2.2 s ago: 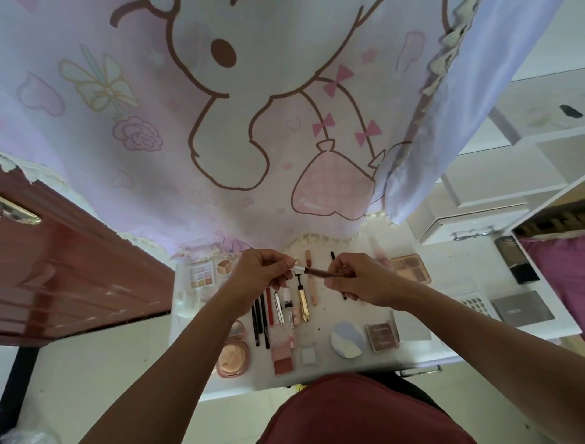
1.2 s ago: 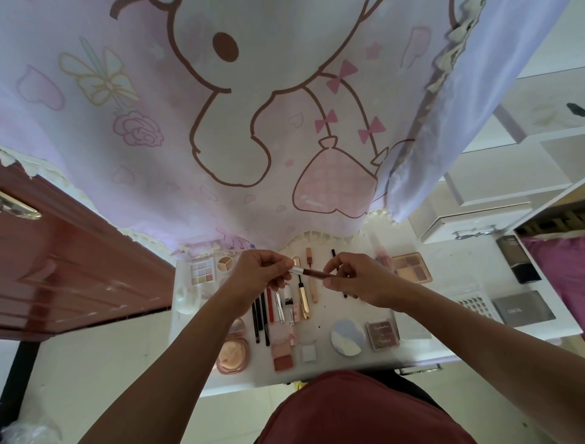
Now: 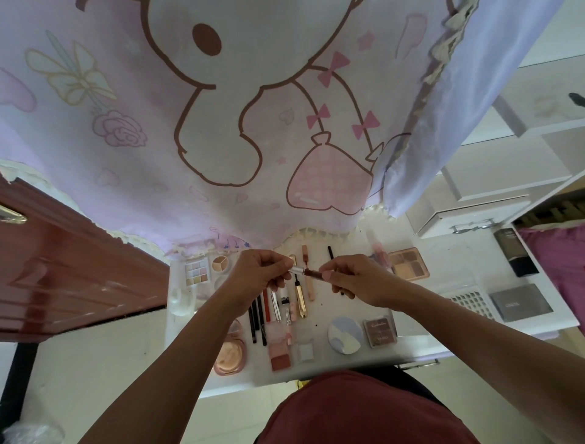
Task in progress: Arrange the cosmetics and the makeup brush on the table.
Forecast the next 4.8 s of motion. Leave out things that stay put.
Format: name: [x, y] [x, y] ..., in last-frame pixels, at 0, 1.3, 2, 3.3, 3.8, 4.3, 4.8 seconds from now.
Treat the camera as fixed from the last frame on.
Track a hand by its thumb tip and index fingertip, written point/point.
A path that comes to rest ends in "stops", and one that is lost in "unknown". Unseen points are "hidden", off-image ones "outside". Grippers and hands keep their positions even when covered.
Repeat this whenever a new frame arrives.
brown lip gloss tube: [315, 275] [334, 285] [325, 294] hidden [322, 298] stops
silver lip gloss cap: [297, 270] hidden [312, 252] stops
round powder jar: [345, 338] [345, 338] [345, 338] [303, 302] [297, 305] [291, 301] [287, 301]
round powder jar lid: [345, 334] [345, 334] [345, 334] [311, 299] [304, 303] [299, 299] [295, 299]
left hand: [289, 264]/[292, 265] [301, 242]/[297, 237] [283, 267]/[284, 266] [293, 296]/[299, 306] [294, 307]/[302, 306] [288, 301]/[297, 299] [285, 300]/[294, 299]
right hand: [323, 275]/[320, 279] [327, 280]/[334, 284] [323, 289]/[331, 291] [304, 329]/[303, 276] [300, 329]/[299, 284] [294, 329]/[295, 277] [292, 334]/[289, 270]

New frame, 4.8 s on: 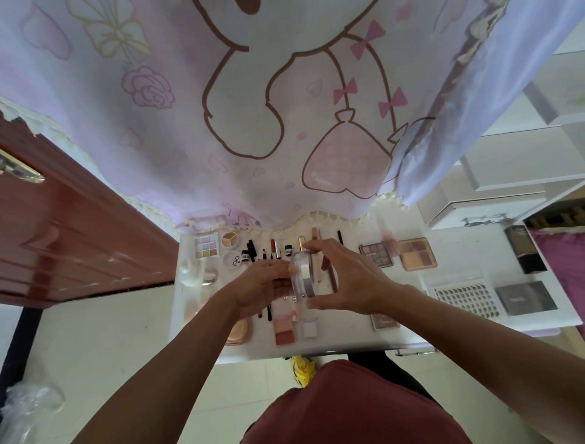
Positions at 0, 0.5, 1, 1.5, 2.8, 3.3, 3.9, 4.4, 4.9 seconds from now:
round powder jar: [299, 276] [299, 278] [296, 278] [295, 278] [296, 278] [299, 278] [343, 315] [348, 321] [343, 319]
round powder jar lid: [307, 274] [309, 275] [304, 276] [303, 276] [305, 276] [338, 268] [379, 281] [370, 288] [358, 293]
left hand: [300, 271]/[306, 272] [297, 275]/[307, 274] [295, 277]/[303, 276] [294, 278]/[301, 277] [294, 276]/[304, 275] [292, 278]/[311, 267] [341, 300]/[343, 306] [348, 303]/[339, 304] [339, 306]/[329, 300]
right hand: [304, 304]/[304, 244] [301, 301]/[305, 245] [298, 296]/[303, 247] [298, 300]/[302, 251] [299, 302]/[300, 246] [328, 295]/[330, 243] [373, 301]/[376, 264] [368, 310]/[365, 271] [363, 311]/[355, 274]

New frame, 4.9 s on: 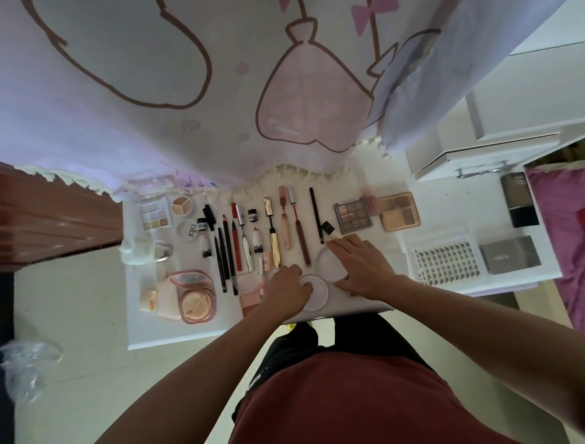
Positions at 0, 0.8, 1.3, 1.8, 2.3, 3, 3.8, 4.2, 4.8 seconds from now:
small four-pan eyeshadow palette: [358, 288] [358, 288] [359, 272] [334, 237] [306, 230] [293, 238] [294, 246] [287, 243] [282, 224]
left hand: [309, 279]/[299, 271] [311, 315]/[302, 280] [308, 306]/[305, 273] [315, 233]/[312, 232] [290, 243]/[292, 215] [279, 253]/[283, 217] [284, 259]/[286, 229] [279, 246]/[278, 222] [268, 234]/[271, 212]
right hand: [336, 282]/[328, 241] [357, 300]/[356, 262] [358, 290]/[359, 261] [329, 257]/[331, 216] [322, 255]/[321, 225] [317, 259]/[309, 236] [304, 254]/[307, 247] [300, 243]/[330, 253] [295, 237]/[302, 222]

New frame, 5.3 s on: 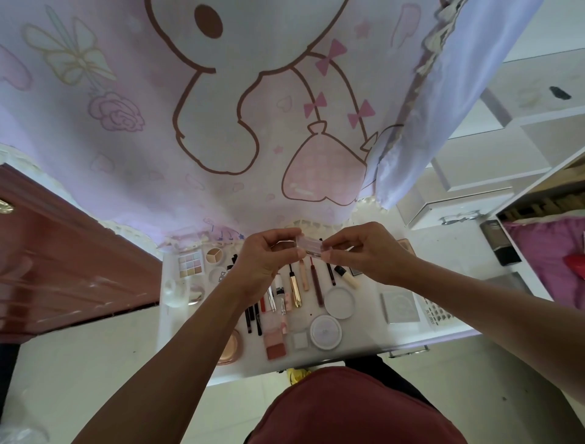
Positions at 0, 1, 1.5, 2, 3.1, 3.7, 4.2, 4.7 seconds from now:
small four-pan eyeshadow palette: [310, 245] [305, 249] [305, 247] [332, 276] [372, 323] stops
beige concealer tube: [350, 280] [350, 280] [350, 280] [350, 280] [350, 280] [347, 276] [339, 260] [334, 251]
black concealer cap with applicator: [340, 270] [340, 270] [340, 270] [340, 270] [340, 270] [338, 271] [325, 256] [319, 247]
left hand: [301, 254]/[303, 233] [302, 255]/[297, 238] [298, 260]/[296, 238] [315, 292]/[316, 272] [374, 329]/[371, 328] [323, 319]/[317, 314] [299, 261]/[298, 258] [308, 248]/[312, 241]
right hand: [323, 255]/[321, 245] [318, 252]/[327, 258] [316, 255]/[315, 247] [361, 243]/[353, 252] [373, 286]/[376, 293] [349, 274]/[355, 274] [333, 260]/[337, 265] [333, 241]/[341, 259]

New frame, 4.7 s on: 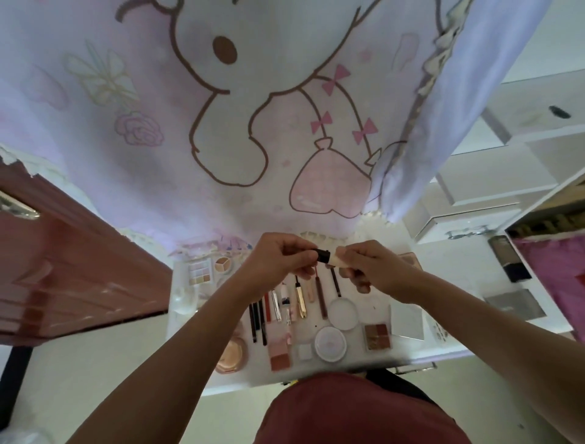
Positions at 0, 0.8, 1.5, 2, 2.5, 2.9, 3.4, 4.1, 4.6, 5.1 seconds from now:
beige concealer tube: [337, 261] [323, 257] [313, 261] [313, 263] [319, 276] [350, 282] [357, 261] [340, 273] [343, 282] [343, 282]
black concealer cap with applicator: [323, 256] [306, 253] [297, 257] [297, 259] [295, 261] [326, 260] [345, 253] [337, 263] stops
left hand: [312, 257]/[316, 251] [297, 254]/[302, 247] [287, 260]/[293, 250] [287, 261]/[293, 253] [286, 260]/[293, 254] [319, 257]/[323, 251] [341, 248]/[342, 246] [333, 257]/[334, 259] [326, 248]/[325, 252] [324, 263]/[327, 264]
right hand: [336, 251]/[344, 269] [324, 254]/[325, 261] [310, 261]/[312, 266] [312, 262]/[314, 270] [318, 284]/[317, 276] [349, 287]/[350, 283] [354, 262]/[365, 272] [345, 269]/[348, 271] [374, 255]/[376, 260] [370, 265]/[362, 243]

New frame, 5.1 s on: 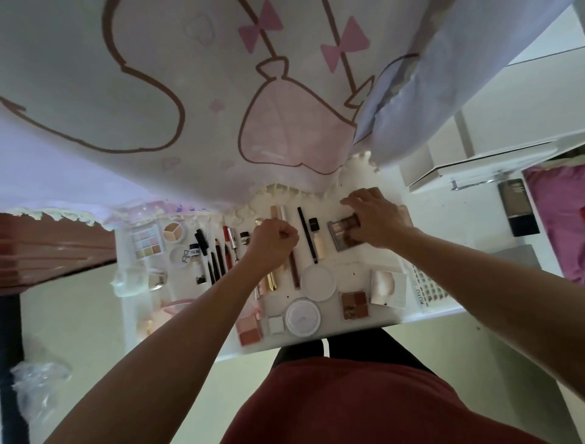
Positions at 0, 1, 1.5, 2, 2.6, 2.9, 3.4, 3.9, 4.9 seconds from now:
dark nine-pan eyeshadow palette: [346, 233] [326, 218] [311, 235] [297, 244] [281, 238] [288, 243] [315, 246] [339, 238] [336, 241]
left hand: [294, 234]/[298, 234] [303, 230]/[296, 210] [290, 248]/[294, 227] [276, 258]/[271, 234] [252, 259]/[251, 231] [252, 265]/[259, 232] [289, 272]/[289, 236] [326, 265]/[323, 244] [340, 261]/[327, 258]
right hand: [352, 228]/[344, 199] [334, 243]/[334, 219] [324, 256]/[319, 238] [304, 263]/[337, 269] [283, 267]/[289, 240] [306, 280]/[301, 250] [343, 250]/[334, 244] [365, 205]/[362, 210] [346, 200]/[347, 205]

